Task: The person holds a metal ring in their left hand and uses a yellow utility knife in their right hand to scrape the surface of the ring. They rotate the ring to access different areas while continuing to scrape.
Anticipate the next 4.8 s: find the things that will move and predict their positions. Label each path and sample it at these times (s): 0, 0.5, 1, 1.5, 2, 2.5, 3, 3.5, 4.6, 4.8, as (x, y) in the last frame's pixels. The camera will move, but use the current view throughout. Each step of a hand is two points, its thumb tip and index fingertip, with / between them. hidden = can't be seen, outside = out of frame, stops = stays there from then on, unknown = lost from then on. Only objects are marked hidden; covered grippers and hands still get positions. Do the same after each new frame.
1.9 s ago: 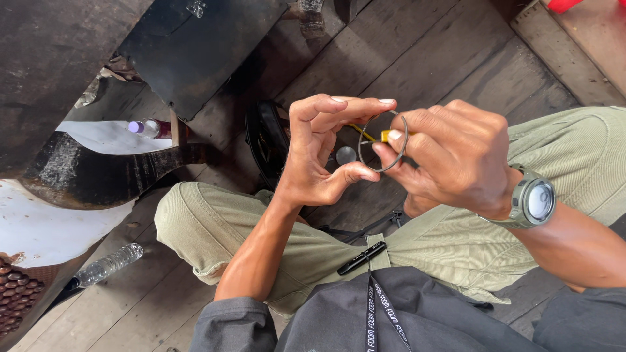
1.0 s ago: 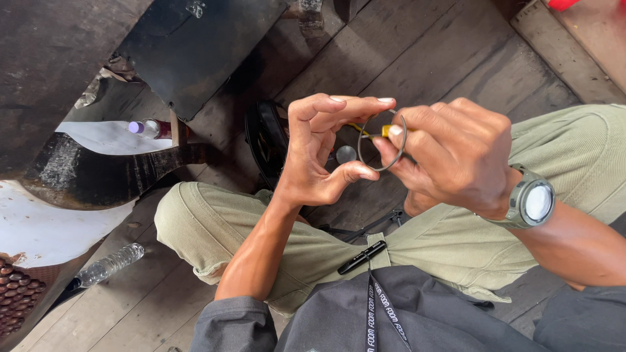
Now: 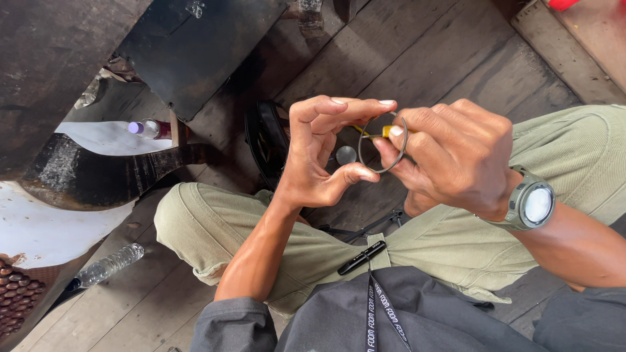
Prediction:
yellow utility knife: (388, 131) (387, 132) (386, 134) (385, 137) (386, 136) (383, 144) (392, 122) (392, 119) stops
right hand: (381, 138)/(415, 148) (380, 137)/(408, 143) (380, 138)/(408, 146) (378, 142)/(408, 149) (379, 140)/(411, 151) (375, 153)/(401, 151) (385, 131)/(407, 131) (386, 124)/(411, 131) (387, 125)/(407, 131) (388, 124)/(407, 128)

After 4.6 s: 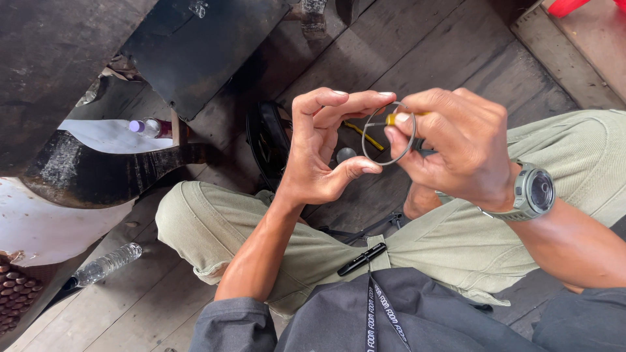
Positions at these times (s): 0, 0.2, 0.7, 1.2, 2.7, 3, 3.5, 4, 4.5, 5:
thin split metal ring: (388, 133) (388, 133) (387, 132) (387, 132) (382, 129) (382, 127) (378, 124) stops
left hand: (379, 168)/(344, 105) (381, 168)/(344, 104) (382, 168)/(342, 104) (383, 172)/(339, 101) (391, 162)/(334, 93) (392, 161)/(331, 93) (393, 150)/(325, 94) (392, 147)/(322, 99) stops

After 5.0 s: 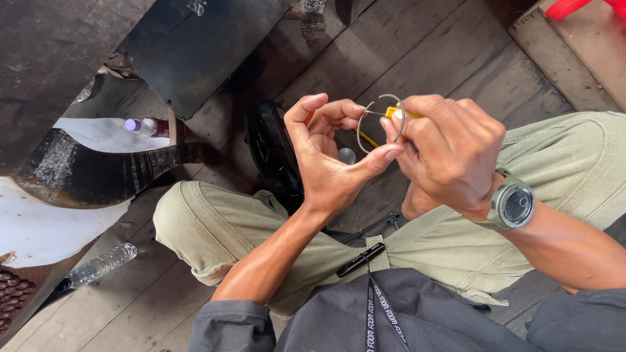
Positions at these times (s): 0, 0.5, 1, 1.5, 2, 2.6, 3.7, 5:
yellow utility knife: (397, 113) (397, 111) (394, 113) (394, 113) (395, 114) (391, 111) (399, 129) (400, 131)
right hand: (389, 121)/(409, 133) (388, 119)/(408, 129) (386, 120)/(407, 134) (386, 123)/(407, 134) (386, 125)/(406, 135) (387, 115)/(397, 109) (387, 130)/(401, 128) (390, 131)/(401, 132)

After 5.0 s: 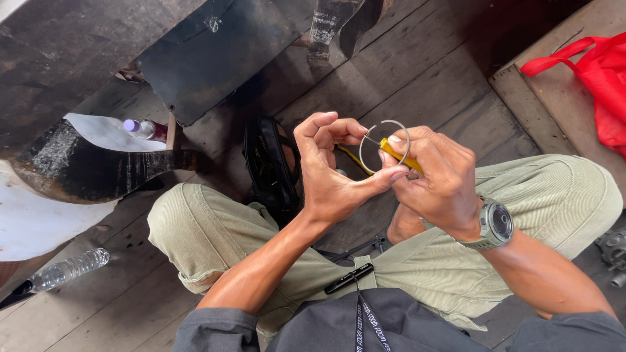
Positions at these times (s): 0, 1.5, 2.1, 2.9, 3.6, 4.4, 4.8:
yellow utility knife: (400, 154) (438, 132) (436, 142) (436, 148) (430, 151) (435, 150) (429, 155)
left hand: (400, 173)/(336, 120) (369, 147)/(393, 169) (362, 144)/(379, 130) (368, 149)/(369, 144) (370, 149)/(374, 135) (367, 152)/(376, 131) (371, 148)/(379, 134)
right hand: (391, 153)/(401, 155) (415, 132)/(444, 120) (414, 134)/(426, 124) (404, 139)/(409, 133) (399, 143)/(403, 139) (400, 141)/(407, 136) (400, 147)/(403, 148)

